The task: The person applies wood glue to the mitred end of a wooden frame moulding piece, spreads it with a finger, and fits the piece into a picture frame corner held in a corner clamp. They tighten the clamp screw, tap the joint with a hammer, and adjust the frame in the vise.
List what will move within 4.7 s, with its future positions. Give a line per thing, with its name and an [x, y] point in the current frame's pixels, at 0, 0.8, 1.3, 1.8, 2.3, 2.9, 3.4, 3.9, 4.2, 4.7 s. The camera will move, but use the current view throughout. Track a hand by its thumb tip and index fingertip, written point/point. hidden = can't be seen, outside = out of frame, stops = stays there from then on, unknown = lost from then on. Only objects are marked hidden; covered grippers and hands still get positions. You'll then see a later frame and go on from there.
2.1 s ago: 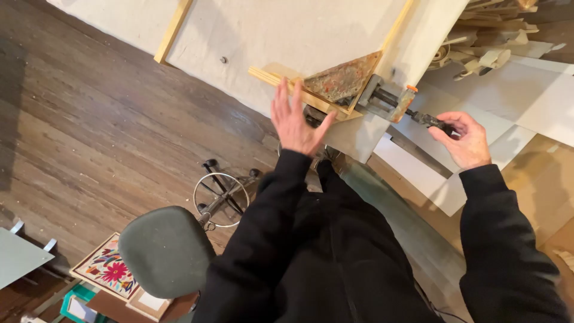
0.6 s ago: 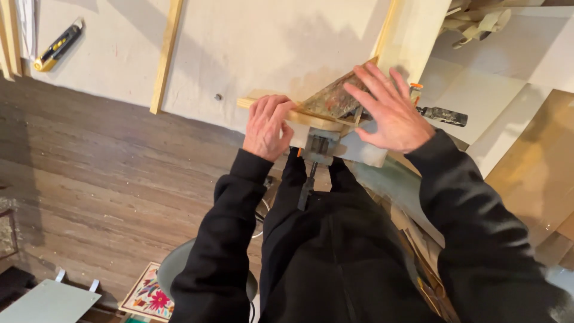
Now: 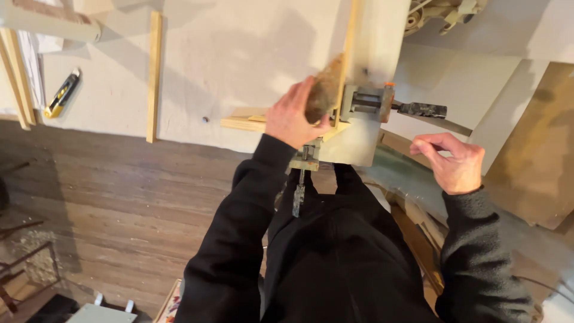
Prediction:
triangular mottled slab: [326, 88] [272, 69] stops
L-shaped wooden frame moulding: [344, 72] [346, 79] [331, 88] [303, 244] [298, 310] [286, 313] outside outside outside outside
left hand: [323, 116]/[311, 75] [327, 126]/[326, 125] [317, 97]/[317, 84] [296, 254]/[294, 229] [287, 319]/[280, 320] [280, 320]/[269, 309] outside outside outside outside
right hand: [419, 140]/[421, 141] [401, 192]/[394, 203] [398, 209]/[397, 204] [289, 247]/[341, 196] [350, 315]/[388, 240] outside outside outside outside/[298, 304] outside/[296, 310]

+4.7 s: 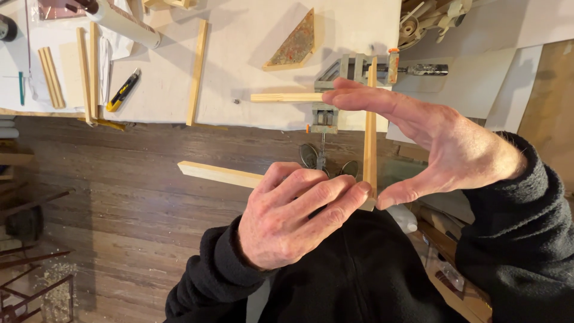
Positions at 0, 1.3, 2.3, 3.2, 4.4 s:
L-shaped wooden frame moulding: [370, 196] [321, 199] [184, 194] [216, 70] [216, 70]
left hand: [345, 210]/[362, 185] [308, 206]/[322, 180] [204, 202]/[183, 194] [224, 141]/[221, 129] [201, 175]/[239, 107]
right hand: [380, 210]/[337, 104] [354, 216]/[350, 191] [404, 176]/[417, 146] [269, 175]/[269, 147] [268, 198]/[291, 145]

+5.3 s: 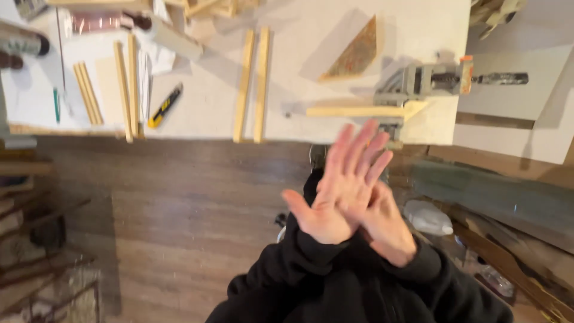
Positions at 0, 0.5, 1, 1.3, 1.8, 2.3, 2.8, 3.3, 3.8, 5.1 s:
yellow and black utility knife: [165, 106] [165, 106] [165, 106] [186, 115] [366, 140] [440, 146] [429, 137] [434, 140] stops
flat wooden block with angled end: [356, 111] [356, 111] [356, 111] [356, 111] [356, 111] [351, 112] [343, 122] stops
left hand: [276, 195]/[340, 123] [242, 153]/[305, 112] [185, 130]/[166, 114] [194, 129]/[191, 119] [357, 153]/[357, 149] [394, 132]/[404, 108] [386, 135]/[397, 120] stops
right hand: [341, 204]/[333, 181] [311, 152]/[307, 152] [391, 196]/[387, 210] [335, 184]/[338, 170] [380, 171]/[368, 138] [417, 143]/[423, 124] [420, 127]/[421, 116] [418, 130]/[422, 119] [418, 129]/[421, 118] [416, 132]/[418, 121]

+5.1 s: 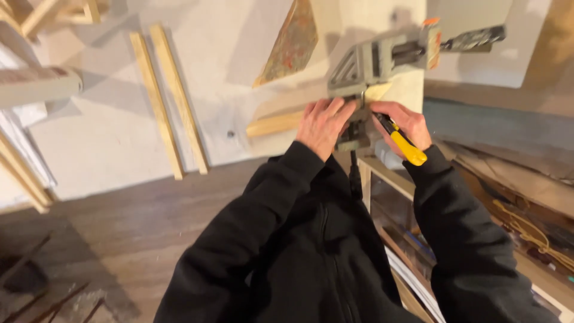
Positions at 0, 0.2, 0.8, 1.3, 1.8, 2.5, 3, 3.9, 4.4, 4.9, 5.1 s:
yellow and black utility knife: [398, 138] [397, 140] [416, 121] [451, 138] [403, 181] [184, 212] [116, 200] [71, 181] stops
left hand: [345, 121]/[355, 103] [347, 121]/[355, 102] [344, 127]/[354, 105] [345, 125]/[353, 97] [348, 184]/[341, 178] [185, 280]/[205, 287] [175, 316]/[187, 279] outside/[164, 297] [201, 313]/[199, 277] [230, 226]/[233, 219] [285, 165]/[272, 142]
right hand: [378, 114]/[379, 102] [379, 117]/[380, 106] [380, 106]/[382, 94] [400, 133]/[400, 125] [367, 178]/[366, 170] [199, 223]/[205, 219] [128, 226]/[106, 224] [212, 267]/[186, 273] [184, 273]/[176, 251] [284, 222]/[288, 230] [297, 236]/[288, 227]

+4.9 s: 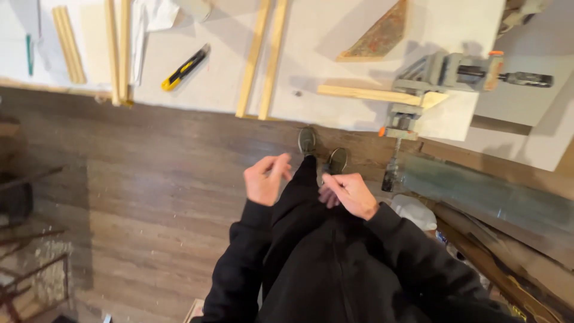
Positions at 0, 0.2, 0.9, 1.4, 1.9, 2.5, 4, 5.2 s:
L-shaped wooden frame moulding: [273, 58] [273, 58] [273, 58] [273, 58] [273, 58] [273, 58] [94, 243] outside
flat wooden block with angled end: [370, 94] [360, 98] [362, 154] [359, 158] [351, 158] [367, 97] [339, 113] [339, 113]
white glue bottle with brown nozzle: [179, 19] [179, 19] [179, 19] [179, 19] [179, 19] [179, 19] [179, 19] [240, 94]
left hand: [286, 157]/[289, 155] [350, 122]/[351, 95] [336, 170]/[343, 155] [329, 189]/[336, 154] [325, 187]/[328, 151] [346, 106]/[352, 91] [126, 202]/[120, 188] [126, 196]/[112, 187]
right hand: [325, 179]/[323, 191] [336, 190]/[328, 183] [363, 164]/[365, 152] [393, 132]/[390, 128] [395, 137]/[382, 133] [436, 170]/[420, 172] [202, 50]/[178, 75] [231, 125]/[239, 91]

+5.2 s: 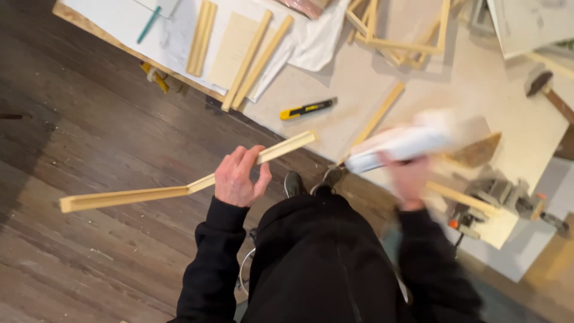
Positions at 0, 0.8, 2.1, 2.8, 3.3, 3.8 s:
L-shaped wooden frame moulding: [190, 188] [223, 167] [232, 167] [237, 168] [298, 169] [301, 169]
white glue bottle with brown nozzle: [417, 142] [475, 116] [470, 124] [471, 120] [394, 126] [387, 124]
left hand: [264, 165]/[261, 150] [304, 169]/[294, 154] [310, 172]/[299, 156] [317, 173]/[306, 160] [377, 170]/[369, 151] [382, 176]/[367, 169]
right hand: [382, 157]/[403, 134] [488, 129]/[481, 104] [484, 138]/[513, 108] [490, 133]/[503, 109] [441, 140]/[415, 109] [424, 138]/[408, 104]

